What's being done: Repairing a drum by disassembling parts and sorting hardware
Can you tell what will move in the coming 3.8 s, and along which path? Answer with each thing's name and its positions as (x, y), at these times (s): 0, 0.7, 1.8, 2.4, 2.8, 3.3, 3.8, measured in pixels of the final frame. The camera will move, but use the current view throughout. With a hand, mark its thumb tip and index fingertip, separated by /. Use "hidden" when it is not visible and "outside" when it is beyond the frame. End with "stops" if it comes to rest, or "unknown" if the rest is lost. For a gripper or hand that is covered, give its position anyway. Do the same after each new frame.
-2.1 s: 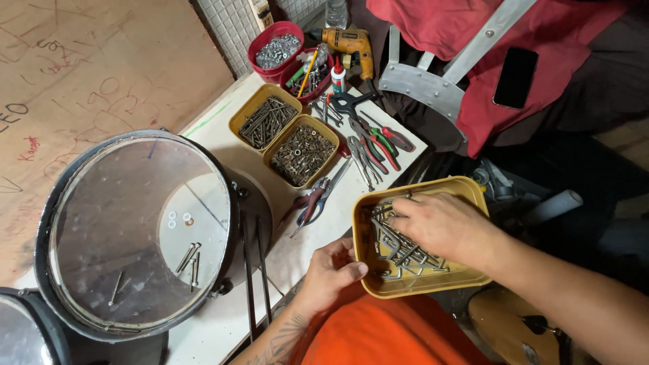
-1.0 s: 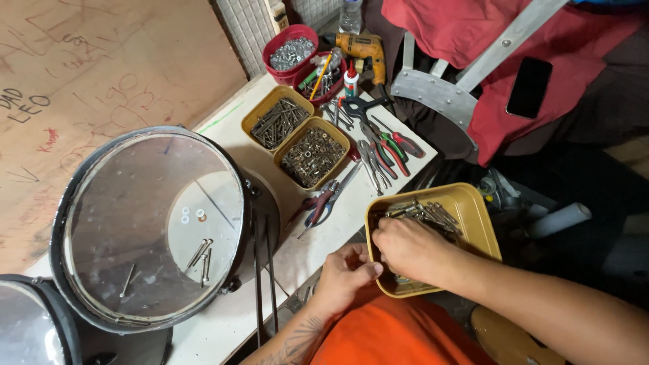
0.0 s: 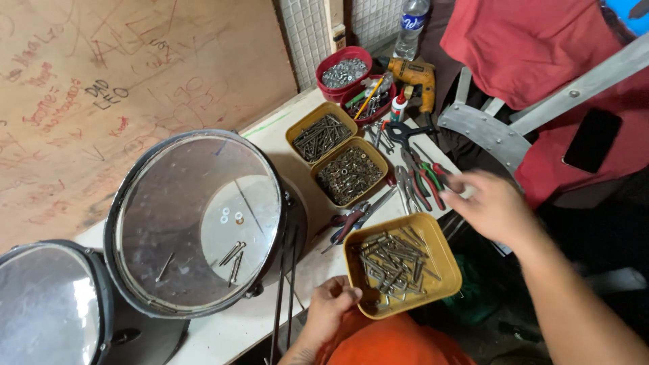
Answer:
yellow plastic tub of long bolts: (402, 265) (447, 244) (448, 250) (446, 256) (444, 260) stops
left hand: (360, 292)/(350, 295) (379, 249)/(388, 226) (381, 251)/(391, 227) (378, 256)/(387, 232) (376, 262)/(386, 238) stops
right hand: (446, 196)/(451, 184) (528, 290)/(496, 241) (518, 303)/(500, 256) (513, 308)/(492, 261) (511, 310)/(489, 266) stops

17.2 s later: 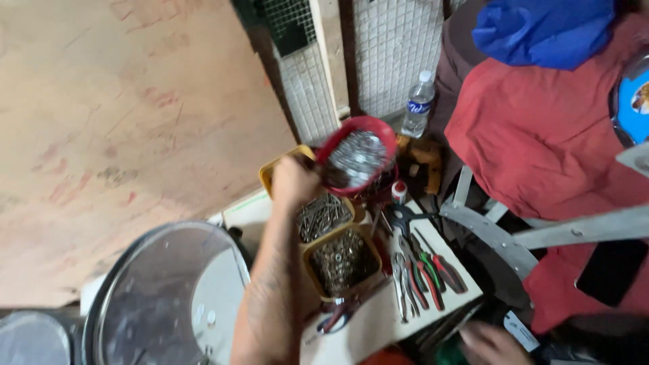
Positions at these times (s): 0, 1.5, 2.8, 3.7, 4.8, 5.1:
red oval tub of silver washers: (357, 156) (409, 334) (403, 350) stops
left hand: (322, 165)/(311, 173) (375, 362)/(374, 329) outside/(369, 345) outside/(373, 351) outside/(374, 358) outside/(372, 351)
right hand: (464, 332)/(456, 334) outside/(425, 342) outside/(427, 353) outside/(424, 364) outside outside/(424, 361)

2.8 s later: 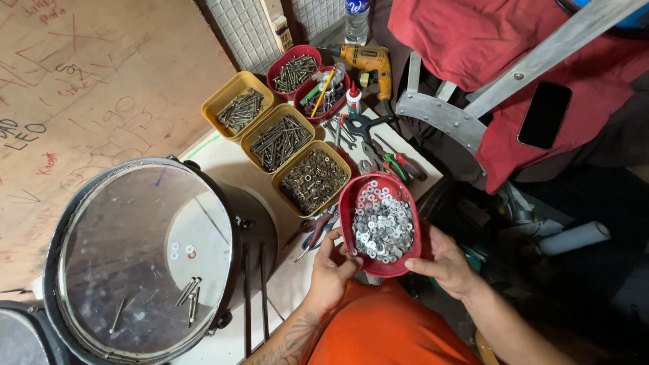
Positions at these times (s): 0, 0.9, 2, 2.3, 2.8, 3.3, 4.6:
red oval tub of silver washers: (380, 224) (379, 223) (381, 229) (383, 224) (382, 221) (367, 257) (451, 287)
left hand: (361, 260)/(350, 231) (361, 260)/(355, 237) (360, 255)/(357, 244) (359, 259)/(354, 234) (368, 260)/(352, 227) (337, 218)/(347, 190) (409, 312)/(429, 279)
right hand: (405, 263)/(401, 221) (405, 256)/(400, 231) (406, 255)/(398, 246) (403, 262)/(399, 229) (402, 263)/(398, 237) (414, 264)/(395, 248) (481, 319)/(457, 291)

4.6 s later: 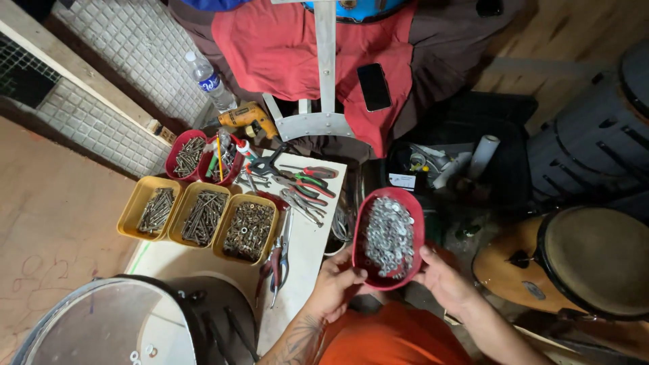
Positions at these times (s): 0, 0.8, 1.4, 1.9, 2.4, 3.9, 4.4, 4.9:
red oval tub of silver washers: (388, 238) (449, 260) (496, 250) (504, 239) (467, 230) (448, 168) (396, 200) (410, 189)
dark gray cloth with red lettering: hidden outside outside outside outside outside (639, 165) outside
left hand: (366, 276)/(370, 243) (419, 285)/(423, 264) (461, 271)/(463, 262) (470, 263)/(467, 256) (437, 256)/(438, 241) (428, 203)/(425, 183) (379, 235)/(373, 211) (390, 229)/(389, 208)
right hand: (422, 247)/(401, 240) (476, 283)/(469, 269) (528, 276)/(519, 266) (530, 269)/(524, 254) (493, 261)/(484, 244) outside outside unknown

